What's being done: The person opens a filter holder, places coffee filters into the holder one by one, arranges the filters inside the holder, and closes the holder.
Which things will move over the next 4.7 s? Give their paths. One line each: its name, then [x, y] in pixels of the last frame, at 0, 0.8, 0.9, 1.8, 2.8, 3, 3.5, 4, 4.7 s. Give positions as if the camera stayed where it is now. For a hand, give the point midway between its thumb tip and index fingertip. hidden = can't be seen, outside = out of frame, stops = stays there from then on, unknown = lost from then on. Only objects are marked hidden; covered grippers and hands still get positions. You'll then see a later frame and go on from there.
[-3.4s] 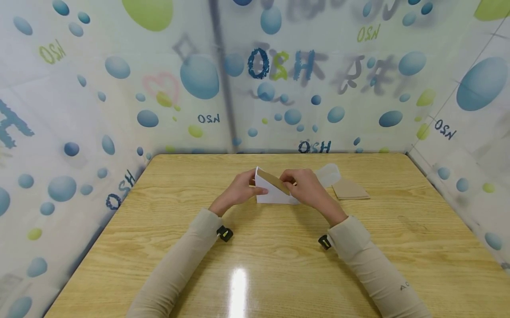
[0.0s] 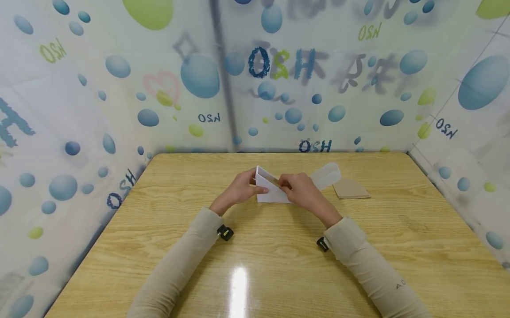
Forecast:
right hand: [275, 188] [274, 187] [274, 187] [275, 190] [277, 185] [281, 181] [290, 171] [304, 161] [325, 153]

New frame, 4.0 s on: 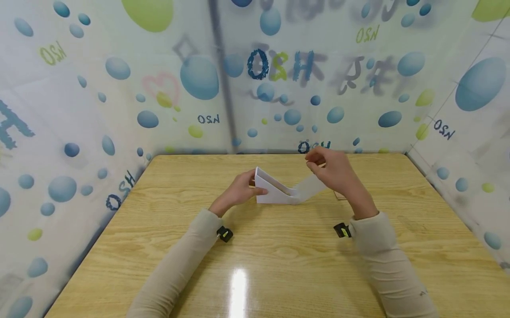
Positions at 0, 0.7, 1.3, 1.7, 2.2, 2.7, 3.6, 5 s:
brown paper coffee filter: [339, 195] [339, 195] [339, 195] [339, 195] [339, 195] [339, 195] [345, 190] [348, 190]
right hand: [303, 162] [324, 154] [339, 158] [345, 168] [351, 179] [352, 184] [352, 188] [356, 184]

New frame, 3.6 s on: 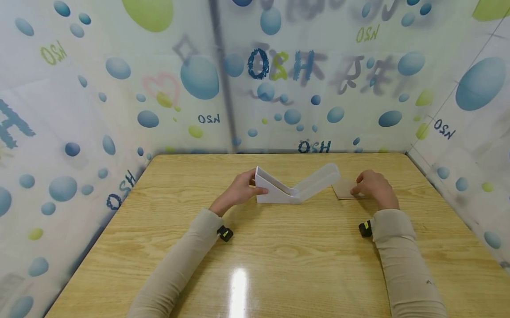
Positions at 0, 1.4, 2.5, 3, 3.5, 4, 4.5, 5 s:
brown paper coffee filter: [346, 188] [348, 188] [349, 184] [349, 179] [351, 174] [352, 167] [352, 161] [351, 157]
right hand: [352, 187] [356, 184] [359, 184] [358, 176] [358, 171] [359, 167] [361, 162] [360, 158]

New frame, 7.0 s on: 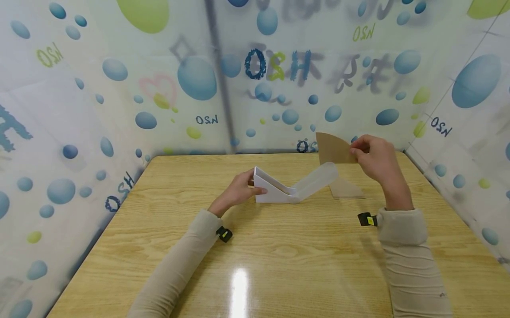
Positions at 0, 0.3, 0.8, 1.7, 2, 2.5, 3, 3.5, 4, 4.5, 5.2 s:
brown paper coffee filter: [334, 149] [331, 150] [327, 150] [321, 150] [318, 151] [312, 154] [306, 156] [301, 157] [297, 160] [290, 164] [285, 168]
right hand: [347, 150] [344, 150] [340, 150] [334, 149] [331, 150] [326, 152] [319, 155] [313, 158] [308, 160] [303, 164] [296, 168]

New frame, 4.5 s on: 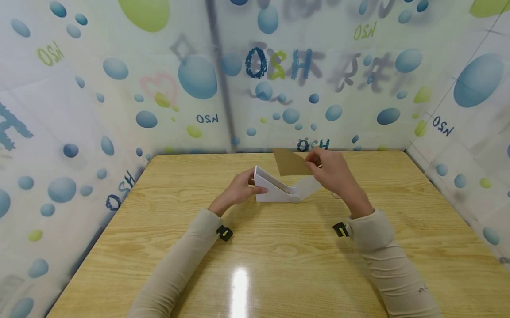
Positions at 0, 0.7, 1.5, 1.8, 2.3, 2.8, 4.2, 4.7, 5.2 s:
brown paper coffee filter: [291, 163] [285, 168] [280, 171] [277, 173] [275, 175] stops
right hand: [303, 163] [297, 167] [292, 171] [289, 173] [287, 175] [285, 177] [282, 180] stops

